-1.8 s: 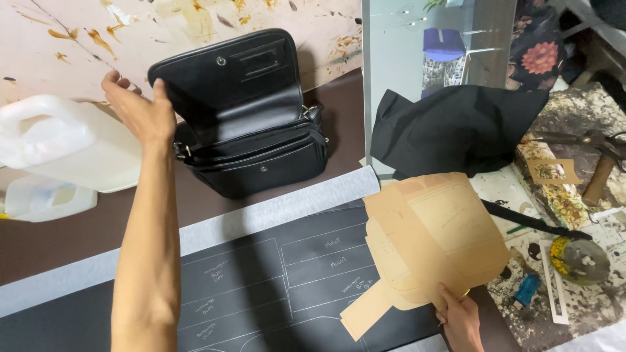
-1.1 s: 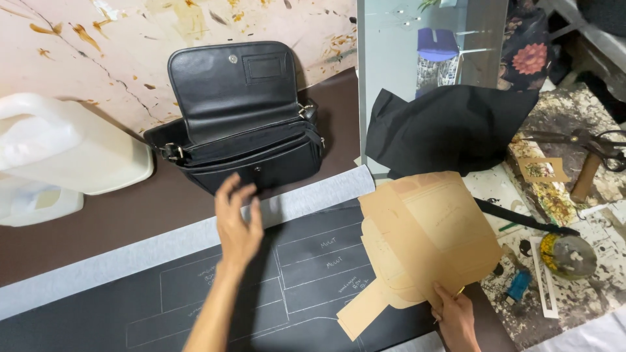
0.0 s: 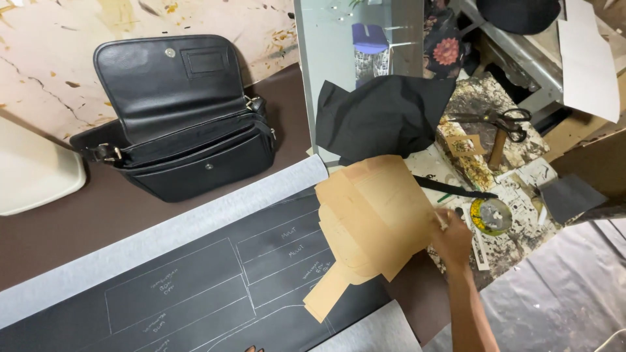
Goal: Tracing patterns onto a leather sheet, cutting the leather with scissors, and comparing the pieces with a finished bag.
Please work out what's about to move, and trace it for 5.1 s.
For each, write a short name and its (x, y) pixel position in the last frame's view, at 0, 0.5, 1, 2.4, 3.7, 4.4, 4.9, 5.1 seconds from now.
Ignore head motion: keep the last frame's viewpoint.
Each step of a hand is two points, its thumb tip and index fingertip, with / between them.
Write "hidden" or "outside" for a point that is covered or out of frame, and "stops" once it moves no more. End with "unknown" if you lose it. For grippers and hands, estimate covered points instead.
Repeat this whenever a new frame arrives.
small cardboard window template: (465, 145) (466, 144) (399, 184) outside outside outside outside outside
right hand: (427, 220)/(432, 213) (442, 167)/(454, 179) (424, 193)/(421, 183) (322, 340)/(322, 341) outside outside outside outside

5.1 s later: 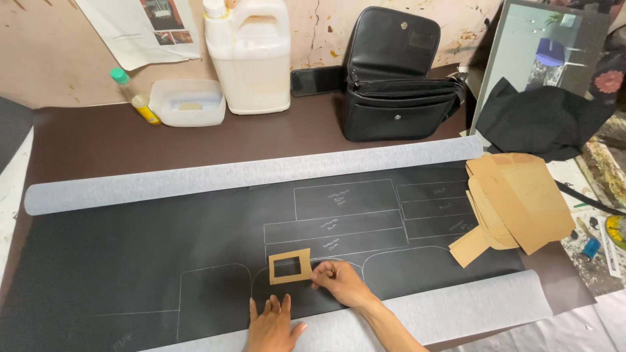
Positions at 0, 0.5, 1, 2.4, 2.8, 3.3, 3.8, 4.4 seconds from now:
small cardboard window template: (290, 266) (299, 267) (299, 265) (295, 255) (299, 243) (299, 243) (300, 242) (303, 248)
thin yellow marking pen: hidden hidden hidden hidden hidden (321, 288) (328, 247) hidden
right hand: (311, 274)/(314, 283) (320, 276)/(322, 284) (321, 273)/(322, 280) (318, 265)/(319, 272) (329, 265)/(329, 261) (315, 295)/(317, 285) (321, 254)/(324, 239) (316, 266)/(325, 242)

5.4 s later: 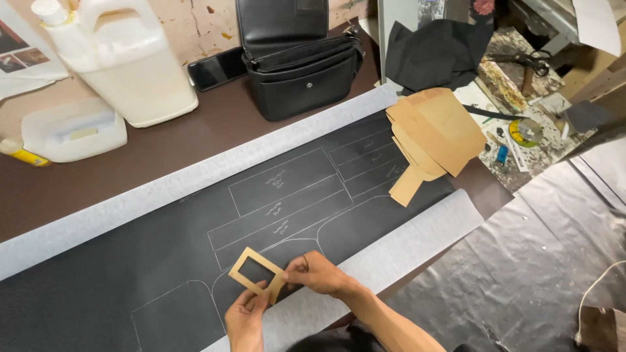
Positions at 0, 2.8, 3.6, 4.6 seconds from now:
stack of brown cardboard patterns: (436, 132) (436, 131) (442, 139) (451, 140)
bunch of long cardboard strips: (407, 185) (407, 185) (397, 165) (357, 177)
left hand: (268, 292)/(265, 282) (295, 301)/(281, 292) (391, 182)/(379, 164) (329, 218)/(322, 213)
right hand: (281, 275)/(285, 285) (438, 161)/(445, 164) (443, 172)/(445, 174) (451, 176)/(457, 180)

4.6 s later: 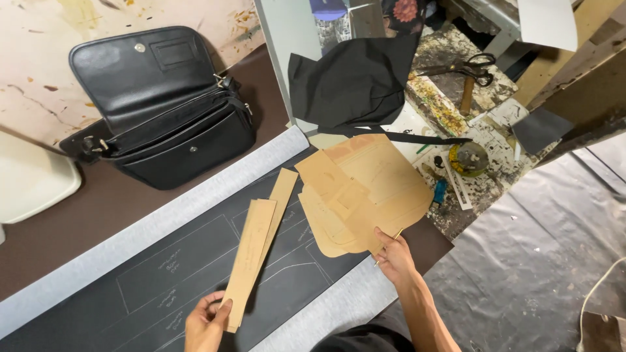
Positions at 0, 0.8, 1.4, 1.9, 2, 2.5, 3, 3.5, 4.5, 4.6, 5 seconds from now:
stack of brown cardboard patterns: (364, 194) (353, 205) (339, 209) (376, 175) (390, 161) (470, 82) (448, 75) stops
bunch of long cardboard strips: (258, 249) (254, 257) (321, 232) (361, 184) (373, 169) (466, 82) (447, 75) stops
thin yellow marking pen: (389, 245) (383, 249) (375, 253) (398, 231) (403, 222) hidden hidden hidden (371, 175) (370, 173) (376, 178)
left hand: (229, 303)/(225, 294) (236, 301)/(234, 274) (295, 259)/(297, 241) (276, 275)/(276, 265) (271, 283)/(271, 274) (285, 281)/(282, 271) (288, 279)/(284, 270) (290, 282)/(285, 272) stops
right hand: (374, 230)/(381, 235) (368, 238)/(370, 241) (357, 244)/(350, 244) (383, 215)/(391, 223) (395, 204)/(389, 205) (447, 117)/(452, 117) (429, 110)/(431, 107) (379, 152)/(379, 152) (371, 181)/(375, 169) (367, 179)/(370, 167) (429, 115)/(426, 116)

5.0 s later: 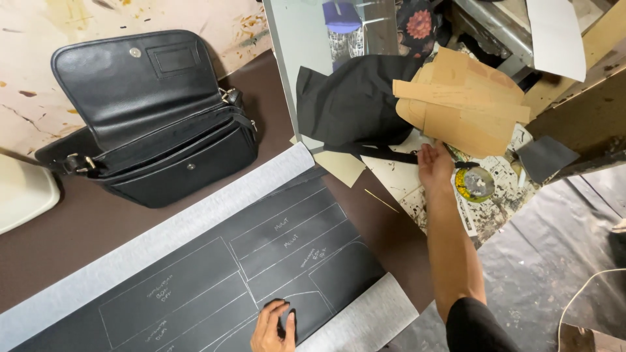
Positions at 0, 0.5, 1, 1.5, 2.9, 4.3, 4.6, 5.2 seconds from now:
stack of brown cardboard patterns: (462, 102) (462, 106) (414, 125) (398, 159) (396, 183) (396, 183) (397, 177) (407, 180)
bunch of long cardboard strips: (461, 102) (461, 103) (409, 125) (389, 161) (390, 184) (390, 184) (393, 179) (395, 184)
black-handled scissors: (477, 92) (477, 92) (477, 92) (477, 92) (465, 91) (224, 331) (213, 338) (217, 339)
left hand: (290, 311)/(289, 306) (290, 309)/(289, 305) (290, 310)/(290, 306) (290, 311)/(290, 307) (291, 285)/(288, 280) (207, 320)/(224, 309) (196, 327)/(212, 315) (201, 335)/(217, 320)
right hand: (439, 140)/(435, 139) (429, 145)/(439, 151) (408, 174)/(415, 172) (402, 202)/(407, 195) (452, 92)/(461, 88) (398, 245)/(407, 243) (402, 227)/(399, 224) (407, 223)/(418, 210)

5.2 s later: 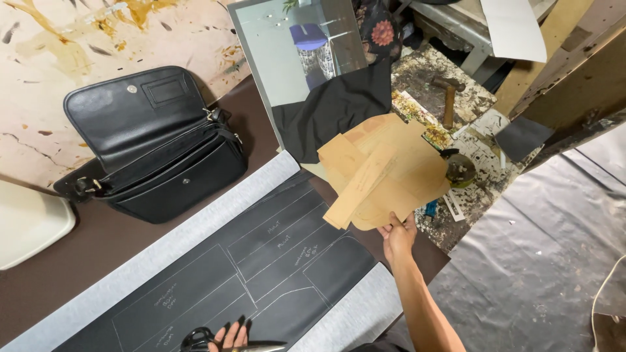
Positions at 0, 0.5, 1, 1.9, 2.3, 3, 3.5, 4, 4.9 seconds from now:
stack of brown cardboard patterns: (383, 171) (432, 113) (436, 98) (421, 99) stops
bunch of long cardboard strips: (373, 176) (418, 116) (432, 96) (412, 95) stops
black-handled scissors: (223, 346) (219, 344) (230, 351) (306, 320) (374, 239) stops
black leather sheet with traced outlines: (210, 288) (210, 288) (210, 288) (210, 288) (210, 288) outside outside outside outside
left hand: (209, 344)/(224, 329) (211, 342)/(227, 324) (217, 346)/(232, 329) (310, 305)/(321, 297) (276, 347)/(271, 330) outside outside outside outside
right hand: (391, 214)/(402, 201) (420, 167)/(439, 144) (423, 139)/(419, 139) (325, 338)/(328, 344) (376, 254)/(391, 242) (373, 256)/(380, 237) outside outside outside

